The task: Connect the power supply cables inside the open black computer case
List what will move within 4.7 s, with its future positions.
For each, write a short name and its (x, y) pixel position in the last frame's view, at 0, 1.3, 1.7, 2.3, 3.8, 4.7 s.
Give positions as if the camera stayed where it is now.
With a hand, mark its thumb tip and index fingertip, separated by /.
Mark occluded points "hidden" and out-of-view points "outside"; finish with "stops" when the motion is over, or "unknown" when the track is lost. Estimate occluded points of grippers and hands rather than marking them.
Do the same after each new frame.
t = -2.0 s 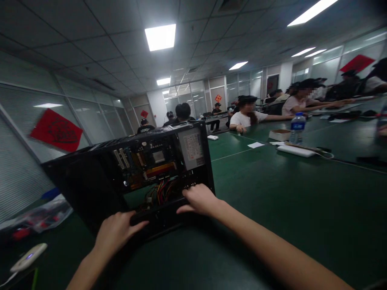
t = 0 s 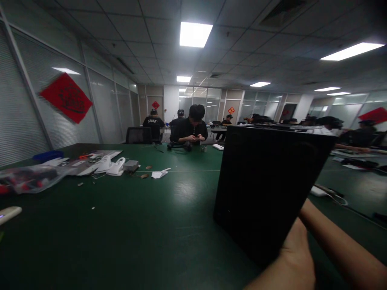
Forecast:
open black computer case: hidden hidden (242, 168) (218, 174) (128, 178) (135, 180)

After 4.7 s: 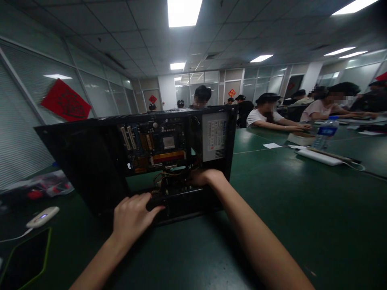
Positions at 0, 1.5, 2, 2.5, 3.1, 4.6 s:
multicolored power cable bundle: (172, 179) hidden hidden hidden (175, 178) (163, 155)
right hand: (188, 187)/(189, 185) (145, 175)/(154, 180) (144, 179)/(155, 179) (172, 171)/(175, 175) (182, 191)/(182, 191) (168, 146)/(167, 156)

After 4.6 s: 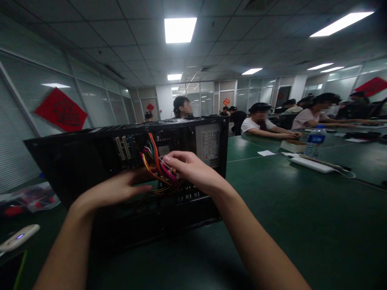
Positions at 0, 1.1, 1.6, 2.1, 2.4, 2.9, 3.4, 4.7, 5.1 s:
multicolored power cable bundle: (158, 165) (174, 185) (179, 187) (184, 199) (185, 198) (182, 197) (180, 198) (181, 201) (184, 203)
left hand: (151, 187)/(156, 175) (173, 183)/(171, 187) (174, 184)/(170, 183) (177, 199)/(173, 187) (178, 200)/(177, 177) (174, 205)/(175, 167) (176, 207)/(174, 166) (178, 200)/(177, 175) (179, 200)/(178, 177)
right hand: (162, 158)/(161, 168) (167, 188)/(167, 187) (186, 176)/(171, 178) (193, 210)/(167, 186) (181, 194)/(167, 184) (175, 192)/(162, 180) (168, 191)/(157, 179) (158, 188)/(162, 193) (161, 193)/(170, 201)

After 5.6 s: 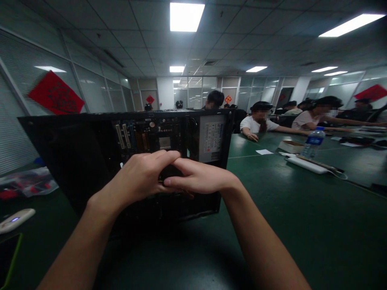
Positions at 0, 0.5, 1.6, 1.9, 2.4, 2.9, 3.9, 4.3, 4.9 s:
left hand: (176, 182)/(178, 161) (179, 189)/(184, 166) (180, 194)/(183, 164) (181, 196)/(185, 166) (181, 192)/(176, 163) (180, 191)/(176, 163) (179, 187)/(175, 165) (182, 190)/(179, 167) (182, 192)/(179, 166)
right hand: (163, 185)/(166, 180) (178, 192)/(181, 188) (173, 189)/(159, 147) (173, 190)/(157, 150) (179, 181)/(166, 159) (173, 187)/(160, 163) (170, 184)/(161, 167) (173, 186)/(165, 171) (170, 182)/(164, 171)

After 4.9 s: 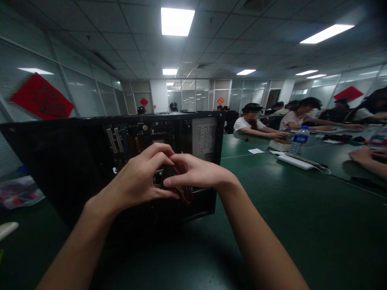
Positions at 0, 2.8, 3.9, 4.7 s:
multicolored power cable bundle: (181, 191) (163, 198) (165, 182) (162, 180)
right hand: (164, 186)/(158, 175) (151, 179)/(145, 174) (162, 168)/(158, 165) (171, 172)/(167, 170)

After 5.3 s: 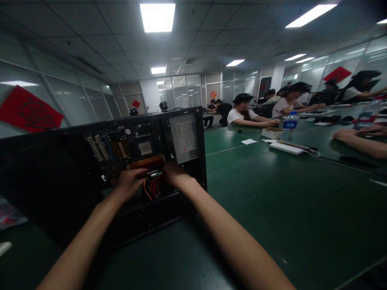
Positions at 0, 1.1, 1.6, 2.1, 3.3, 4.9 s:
left hand: (148, 179)/(152, 175) (144, 179)/(148, 178) (143, 178)/(146, 176) (143, 178)/(147, 178) (153, 185)/(155, 186) unknown

